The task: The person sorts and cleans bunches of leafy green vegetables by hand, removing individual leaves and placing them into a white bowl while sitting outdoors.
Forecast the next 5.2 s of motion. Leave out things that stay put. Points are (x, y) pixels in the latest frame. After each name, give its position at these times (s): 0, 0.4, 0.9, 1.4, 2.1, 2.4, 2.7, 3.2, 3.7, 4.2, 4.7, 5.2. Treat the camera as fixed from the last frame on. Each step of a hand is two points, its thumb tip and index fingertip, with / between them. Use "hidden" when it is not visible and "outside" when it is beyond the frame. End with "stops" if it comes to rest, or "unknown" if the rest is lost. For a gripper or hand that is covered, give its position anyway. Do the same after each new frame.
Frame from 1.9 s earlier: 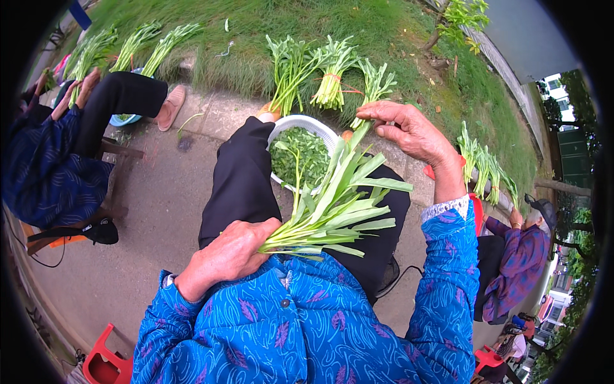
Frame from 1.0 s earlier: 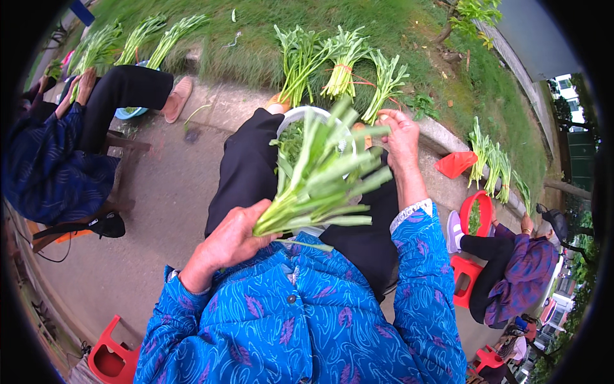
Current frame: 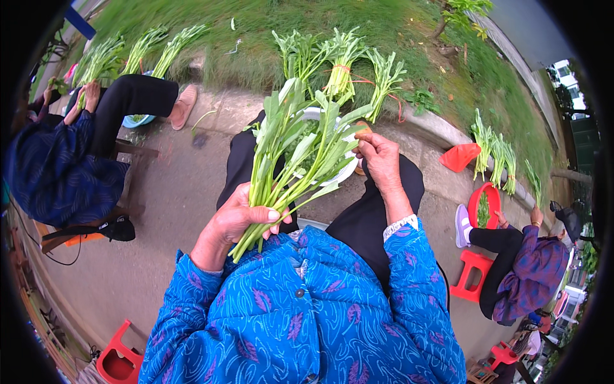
bunch of leafy green stalks: (288, 168) (275, 166) (284, 168) (284, 144) (286, 146) (284, 148) (277, 147) (282, 146) (281, 149) (275, 146) (275, 134) (277, 140)
left hand: (277, 216)/(284, 199) (266, 211)/(278, 195) (272, 213)/(281, 188) (292, 172)/(294, 162) (301, 162)/(306, 156) (297, 157)/(306, 152) (294, 155)/(299, 146) (303, 156)/(305, 148) (306, 164)/(309, 160) (309, 154)/(305, 150) (324, 163)/(318, 152) (312, 174)/(310, 167)
right hand: (359, 142)/(354, 138) (355, 147)/(354, 139) (344, 140)/(342, 128) (306, 196)/(296, 188) (302, 199)/(291, 195) (303, 193)/(294, 193) (294, 195)/(290, 189) (295, 194)/(288, 192) (293, 193)/(283, 184) (362, 157)/(330, 153) (343, 161)/(321, 161) (348, 158)/(344, 146)

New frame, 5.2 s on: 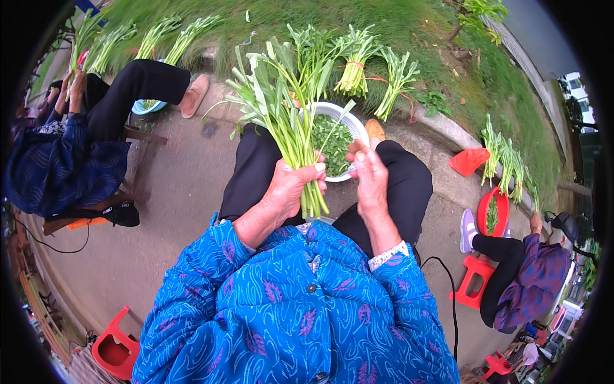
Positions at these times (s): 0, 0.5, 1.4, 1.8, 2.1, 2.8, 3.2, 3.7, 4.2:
bunch of leafy green stalks: (290, 130) (300, 134) (284, 131) (317, 144) (330, 167) (339, 182) (336, 188) (330, 197) (323, 212)
left hand: (323, 166)/(321, 159) (320, 179)/(321, 171) (295, 189)/(294, 185) (293, 207)/(292, 197) (289, 213)/(286, 203) (292, 224)/(284, 215) (290, 232)/(286, 223) (281, 235)/(277, 226) (271, 233)/(272, 225)
right hand: (360, 152)/(356, 141) (366, 135)/(364, 130) (359, 145)/(359, 148) (390, 136)/(388, 128) (410, 122)/(407, 112) (395, 101)/(383, 81) (387, 117)/(383, 111) (373, 127)/(367, 121) (367, 133)/(363, 126)

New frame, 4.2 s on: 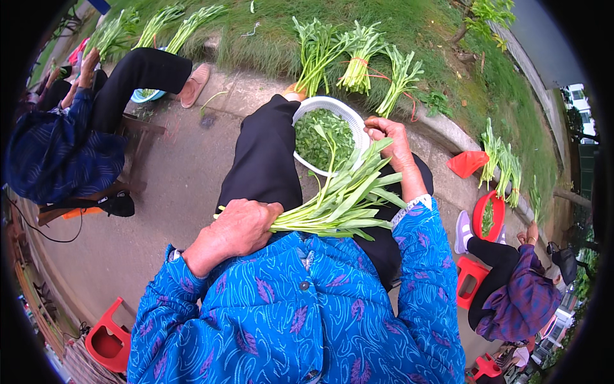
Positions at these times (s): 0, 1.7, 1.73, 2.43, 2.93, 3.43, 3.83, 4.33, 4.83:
bunch of leafy green stalks: (321, 209) (322, 204) (322, 203) (290, 161) (294, 170) (298, 169) (301, 170) (295, 171) (290, 163)
right hand: (369, 131)/(365, 123) (373, 127)/(371, 128) (376, 122)/(372, 123) (358, 140)/(358, 143) (384, 115)/(383, 92) (369, 121)/(360, 96) (361, 124)/(358, 111) (368, 128)/(358, 101) (363, 124)/(359, 119)

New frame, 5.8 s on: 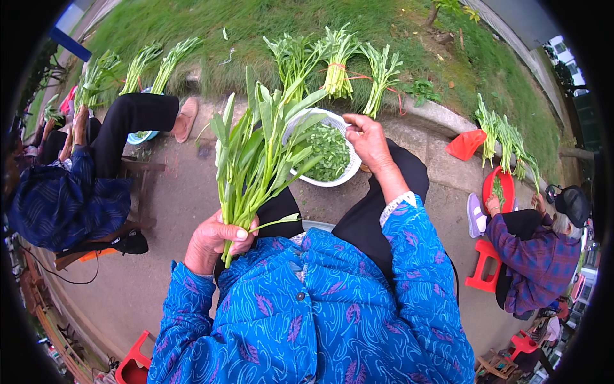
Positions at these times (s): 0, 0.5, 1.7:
right hand: (344, 133)/(342, 119) (333, 124)/(332, 121) (357, 105)/(351, 110)

